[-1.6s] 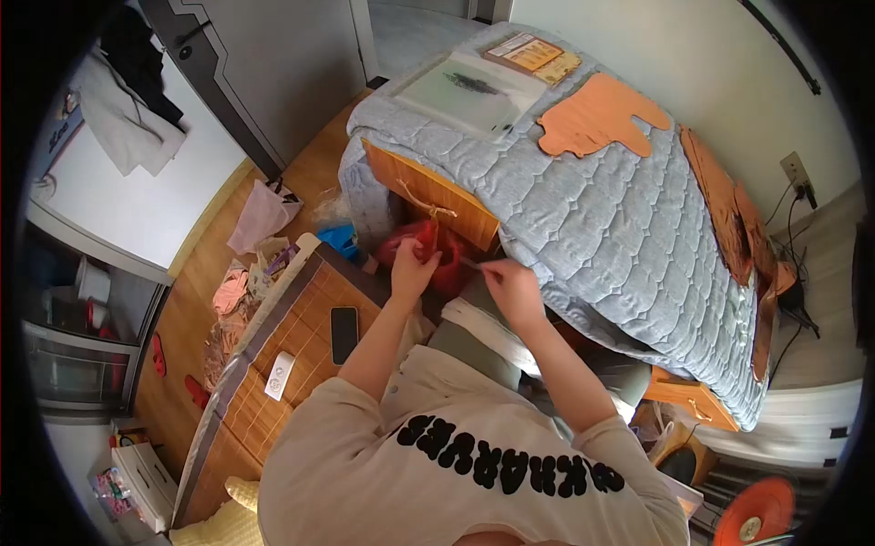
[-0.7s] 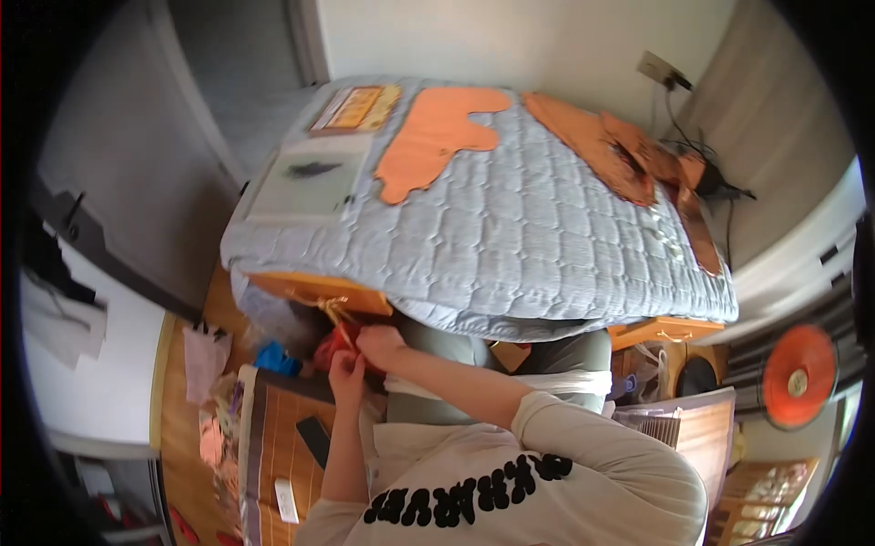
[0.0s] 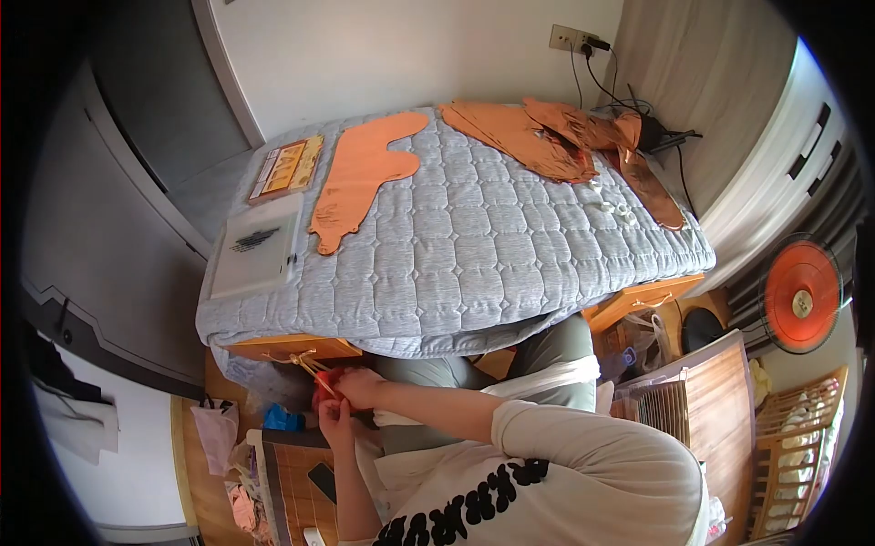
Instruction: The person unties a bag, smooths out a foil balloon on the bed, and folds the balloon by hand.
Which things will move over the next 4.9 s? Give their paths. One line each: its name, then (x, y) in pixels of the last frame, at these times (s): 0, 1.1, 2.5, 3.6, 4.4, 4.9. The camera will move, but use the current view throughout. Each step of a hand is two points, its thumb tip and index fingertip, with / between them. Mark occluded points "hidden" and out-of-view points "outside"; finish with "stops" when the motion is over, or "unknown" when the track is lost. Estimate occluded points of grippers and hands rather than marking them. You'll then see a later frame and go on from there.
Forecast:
red plastic bag: (332, 388) (340, 381) (325, 398) (343, 381) (361, 371) (361, 371)
copper foil letter A balloon: (517, 139) (517, 139) (517, 139) (517, 139) (517, 132) (554, 295)
left hand: (343, 400)/(338, 403) (344, 393)/(339, 397) (332, 405)/(329, 409) (334, 391)/(328, 388) (431, 309)/(423, 300) (553, 340)/(580, 302)
right hand: (344, 398)/(344, 395) (537, 168)/(539, 163) (339, 396)/(339, 394) (523, 279)/(514, 270) (567, 162)/(568, 159) (654, 384)/(640, 370)

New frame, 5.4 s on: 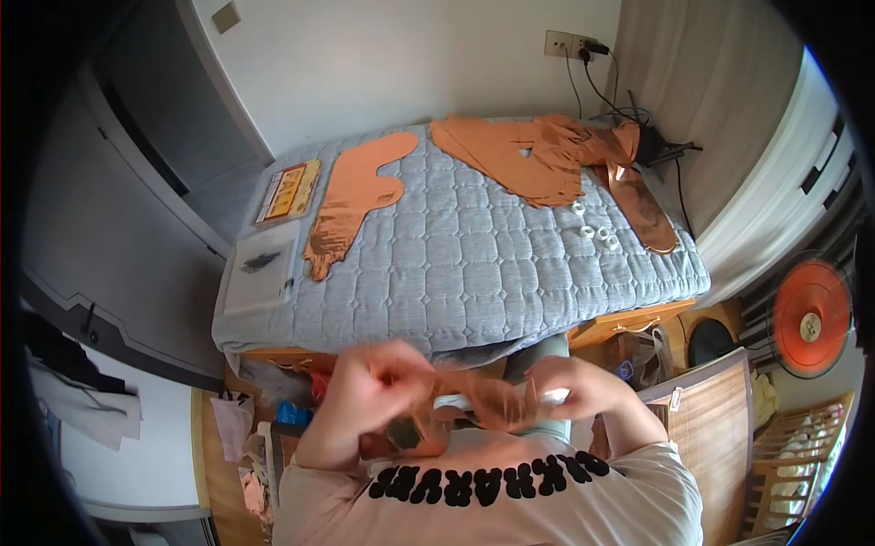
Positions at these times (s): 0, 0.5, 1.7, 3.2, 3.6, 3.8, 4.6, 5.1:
copper foil letter A balloon: (458, 403) (461, 265) (444, 252) (444, 240) (453, 248) stops
copper foil letter L balloon: hidden hidden hidden (402, 146) (416, 126) (424, 210) (465, 244) (461, 250)
left hand: (426, 383)/(427, 372) (423, 222)/(408, 201) (314, 273)/(288, 260) (357, 289)/(340, 268) (360, 302)/(352, 280) (365, 312)/(357, 287) stops
right hand: (536, 422)/(527, 405) (527, 249)/(530, 247) (451, 294)/(441, 269) (449, 96)/(443, 98) (440, 178)/(428, 168) (491, 277)/(481, 262) (468, 323)/(469, 305) (475, 330)/(467, 307)

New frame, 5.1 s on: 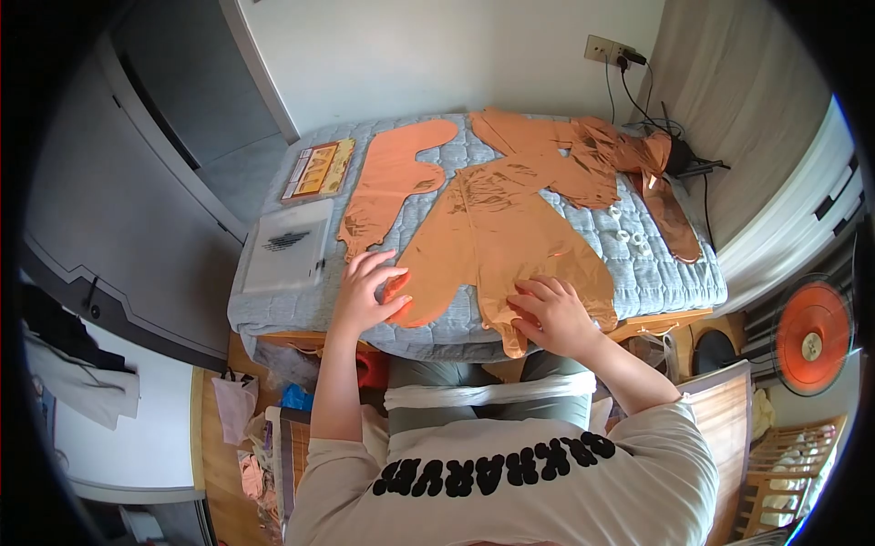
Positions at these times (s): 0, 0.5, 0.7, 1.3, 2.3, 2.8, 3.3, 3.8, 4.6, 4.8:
copper foil letter L balloon: (513, 243) (537, 206) stops
left hand: (405, 299)/(402, 273) (377, 287)/(379, 270) (409, 278)/(409, 263) (654, 257)/(656, 248) (682, 248)/(676, 239) (685, 245)/(684, 239) stops
right hand: (521, 323)/(514, 300) (586, 297)/(588, 269) (681, 261)/(682, 250) (690, 258)/(688, 252) (690, 248)/(690, 244) (691, 246)/(689, 244) (694, 244)/(691, 241) (694, 246)/(692, 241) stops

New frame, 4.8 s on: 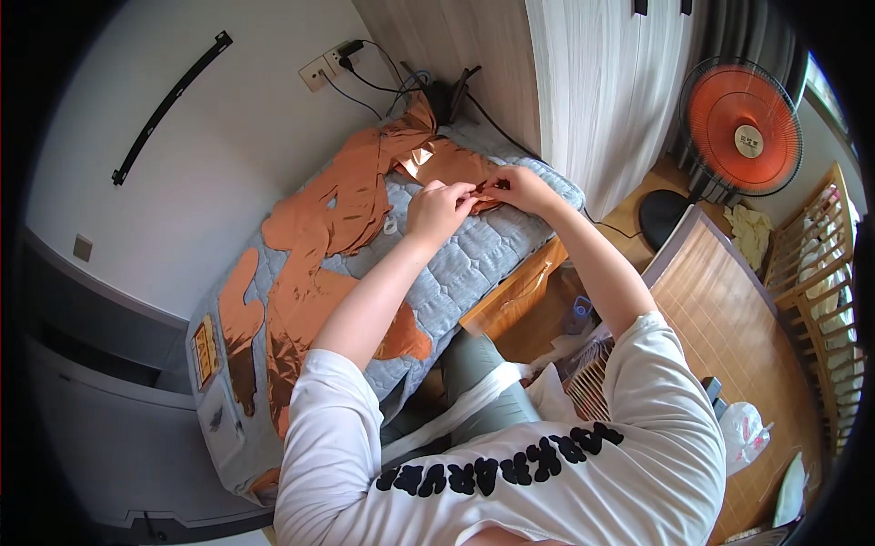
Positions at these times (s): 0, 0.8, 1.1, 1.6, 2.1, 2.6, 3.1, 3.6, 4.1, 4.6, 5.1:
copper foil letter L balloon: (444, 161) (443, 159) (445, 159) (442, 156) (426, 155) (389, 74) (402, 97) (336, 189) (271, 183) (266, 159) (219, 210)
left hand: (474, 199)/(471, 188) (474, 200)/(467, 199) (474, 204)/(467, 200) (474, 196)/(468, 191) (468, 200)/(455, 179) (469, 191)/(455, 185) (385, 168)/(346, 126) (317, 288)/(318, 281) (251, 254)/(253, 246) (229, 215)/(231, 211) (205, 228)/(206, 225)
right hand: (486, 194)/(487, 188) (488, 193)/(488, 189) (492, 183)/(486, 179) (490, 185)/(481, 160) (476, 145)/(473, 140) outside outside (279, 16)/(287, 15) (230, 34)/(244, 32) (253, 15)/(264, 5) (198, 144)/(191, 135)

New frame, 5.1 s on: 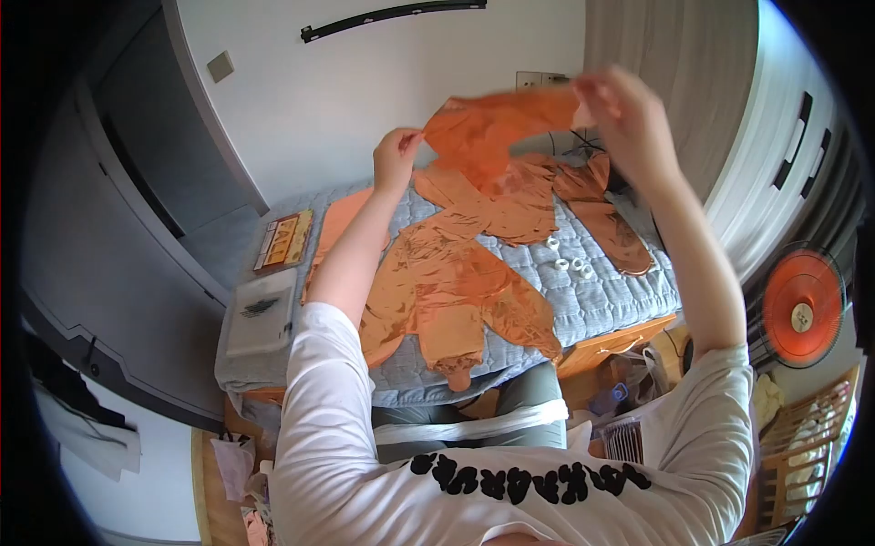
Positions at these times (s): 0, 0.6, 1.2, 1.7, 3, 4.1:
copper foil letter L balloon: (489, 134) (465, 286) (455, 285) (460, 284) (439, 291) (442, 295)
left hand: (418, 134)/(418, 133) (401, 237)/(399, 236) (405, 264)/(400, 250) (414, 281)/(411, 256) (379, 301)/(390, 283) (409, 287)/(403, 258)
right hand: (588, 94)/(583, 82) (466, 365)/(460, 352) (461, 367)/(447, 338) (450, 371)/(449, 342) (488, 286)/(482, 278) (490, 286)/(481, 277)

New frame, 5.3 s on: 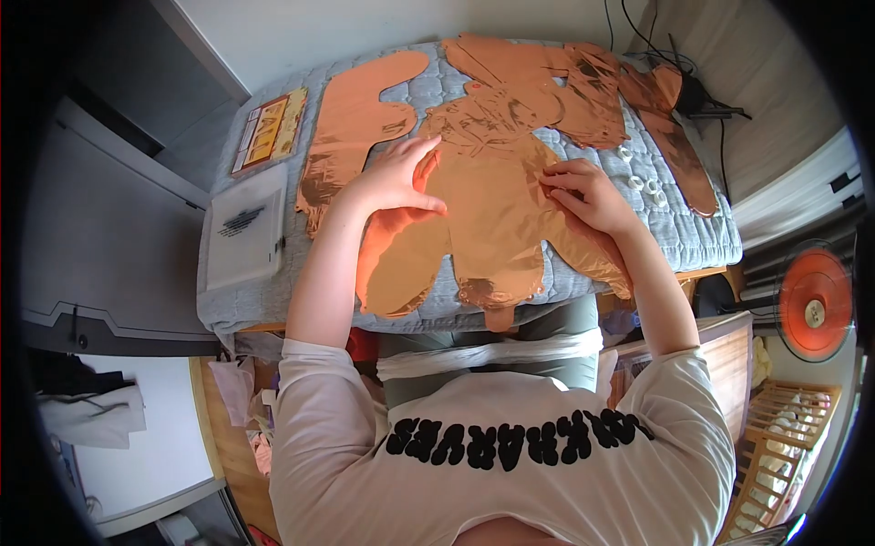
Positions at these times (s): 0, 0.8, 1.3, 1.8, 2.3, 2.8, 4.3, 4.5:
copper foil letter L balloon: (492, 205) (493, 204) (495, 199) (496, 195) (498, 199) (499, 188) (498, 201) (498, 202)
left hand: (440, 203)/(434, 137) (433, 208)/(436, 137) (458, 209)/(460, 145) stops
right hand: (557, 194)/(547, 181) (558, 195)/(550, 180) (557, 192)/(549, 178) (557, 191)/(548, 177) (565, 176)/(555, 164) (525, 76)/(535, 73) (588, 188)/(608, 191) (588, 201)/(591, 207)

